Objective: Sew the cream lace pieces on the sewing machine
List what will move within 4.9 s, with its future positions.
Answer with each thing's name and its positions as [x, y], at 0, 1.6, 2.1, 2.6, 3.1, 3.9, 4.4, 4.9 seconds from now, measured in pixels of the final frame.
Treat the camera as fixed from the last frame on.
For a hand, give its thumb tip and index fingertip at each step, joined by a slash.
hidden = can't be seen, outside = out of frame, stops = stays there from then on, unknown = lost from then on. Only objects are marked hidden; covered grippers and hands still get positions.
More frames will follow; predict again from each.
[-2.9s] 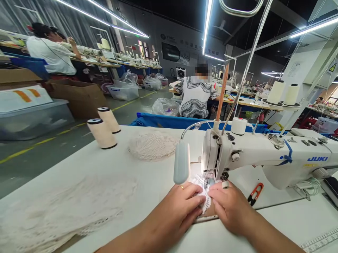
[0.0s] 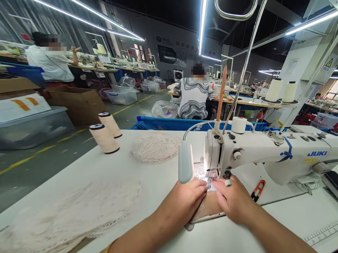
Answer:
cream lace piece: [206, 180] [154, 147] hidden hidden hidden hidden hidden hidden
cream lace piece: hidden hidden [96, 221] [100, 221] [177, 245] [214, 237] [206, 230] [207, 232]
right hand: [219, 192]/[210, 186] [222, 191]/[212, 189] [220, 193]/[213, 190] [221, 192]/[213, 190] outside/[193, 214] [216, 230]/[209, 200] [206, 215]/[209, 202] [209, 211]/[214, 210]

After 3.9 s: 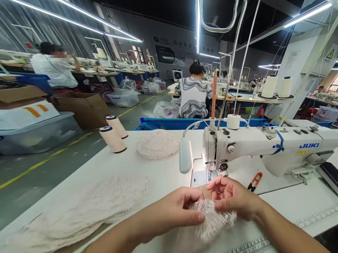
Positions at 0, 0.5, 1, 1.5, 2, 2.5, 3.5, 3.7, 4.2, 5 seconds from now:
cream lace piece: [212, 219] [207, 215] [207, 216] [206, 216] [211, 212] [211, 208] [211, 204] [208, 199] [208, 185] [210, 190]
left hand: [208, 219]/[197, 216] [210, 194]/[201, 204] [211, 196]/[211, 196] [209, 191]/[200, 202] [206, 187]/[208, 195] [204, 190]/[209, 191] [204, 196]/[209, 188] [197, 223]/[209, 202] [201, 192]/[204, 192] [202, 199]/[206, 208]
right hand: [213, 213]/[208, 190] [206, 203]/[209, 192] [208, 200]/[213, 199] [211, 193]/[214, 195] [214, 188]/[211, 188] [217, 188]/[215, 193] [218, 188]/[215, 189] [212, 218]/[212, 199] [216, 179]/[216, 186] [212, 199]/[221, 206]

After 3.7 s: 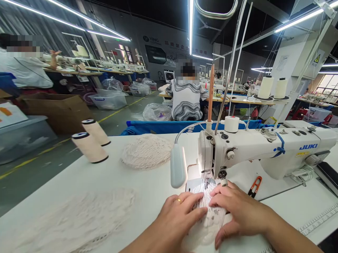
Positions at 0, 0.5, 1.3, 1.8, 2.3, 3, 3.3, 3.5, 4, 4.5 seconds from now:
cream lace piece: [206, 212] [206, 196] [208, 201] [207, 195] [207, 192] [207, 196] [205, 192] [205, 187] [204, 184] [203, 180]
left hand: [195, 241]/[207, 216] [198, 204]/[201, 204] [200, 213]/[204, 223] [195, 207]/[206, 213] [205, 196]/[203, 209] [204, 218]/[206, 221] [200, 209]/[204, 211] [200, 208]/[207, 209] [201, 206]/[209, 207] [200, 198]/[207, 199]
right hand: [211, 233]/[211, 211] [215, 189]/[215, 197] [210, 212]/[221, 219] [212, 205]/[217, 210] [209, 206]/[208, 198] [221, 210]/[213, 215] [223, 205]/[212, 208] [224, 204]/[213, 207] [224, 203]/[214, 206] [222, 198]/[209, 191]

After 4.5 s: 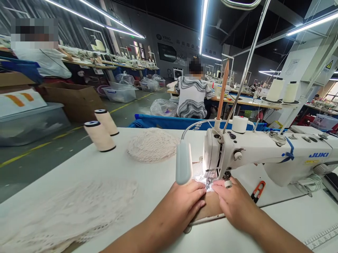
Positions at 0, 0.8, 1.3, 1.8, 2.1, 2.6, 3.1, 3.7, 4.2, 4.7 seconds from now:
cream lace piece: [205, 179] [209, 213] [211, 208] [210, 198] [208, 193] [207, 186] [205, 179] hidden hidden hidden
left hand: [201, 196]/[208, 198] [198, 201]/[199, 209] [201, 206]/[208, 209] [202, 212]/[208, 221] [201, 208]/[209, 216] [198, 202]/[207, 208] [198, 196]/[207, 196] [187, 188]/[198, 181] [179, 178]/[185, 174] [180, 173]/[185, 168]
right hand: [223, 198]/[210, 190] [221, 207]/[215, 212] [223, 207]/[214, 211] [220, 212]/[212, 218] [221, 210]/[211, 212] [222, 205]/[212, 207] [222, 198]/[210, 188] [227, 188]/[218, 188] [244, 203]/[234, 193] [224, 218]/[221, 196]

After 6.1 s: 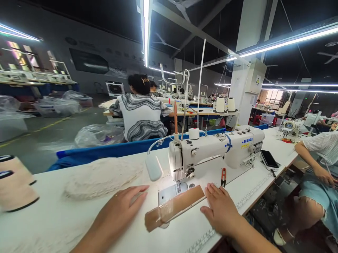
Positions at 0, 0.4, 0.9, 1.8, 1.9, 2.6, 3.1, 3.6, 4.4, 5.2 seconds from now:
cream lace piece: hidden hidden hidden hidden hidden hidden hidden hidden [148, 215] [147, 240]
left hand: [142, 191]/[146, 190] [166, 207]/[173, 191] [150, 201]/[162, 190] [141, 193]/[144, 190] [142, 195]/[146, 191] [145, 196]/[148, 193] [145, 196]/[149, 193] [145, 195]/[147, 193] [144, 196]/[136, 215] [156, 218]/[156, 215]
right hand: [201, 208]/[204, 189] [191, 202]/[190, 189] [196, 222]/[201, 197] [186, 231]/[186, 210] [187, 232]/[187, 210] [178, 220]/[188, 193] [175, 252]/[180, 219] [190, 206]/[194, 186] outside/[177, 242] [171, 234]/[167, 239]

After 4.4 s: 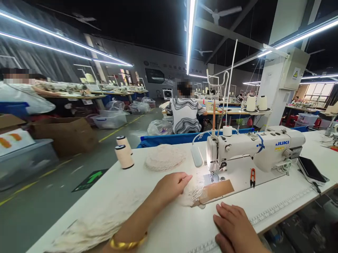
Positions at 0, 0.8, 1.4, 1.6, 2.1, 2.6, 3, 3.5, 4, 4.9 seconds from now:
cream lace piece: [191, 190] [192, 209] [198, 209] [201, 207] [204, 209] [204, 208] [204, 209] [205, 209] [209, 207] [209, 197]
left hand: [189, 175]/[184, 187] [197, 194]/[196, 192] [204, 188]/[204, 185] [208, 189]/[205, 195] [209, 189]/[200, 203] [211, 188]/[210, 194] [209, 189]/[205, 200] [210, 187]/[206, 198] [206, 185]/[209, 191] [207, 185]/[214, 185]
right hand: [216, 238]/[212, 219] [208, 211]/[205, 214] [210, 197]/[209, 190] [209, 193]/[212, 193] [209, 192]/[211, 193] [210, 192]/[212, 193] [211, 190]/[211, 192] [211, 188]/[213, 191] [216, 186]/[215, 186] [221, 187]/[215, 189]

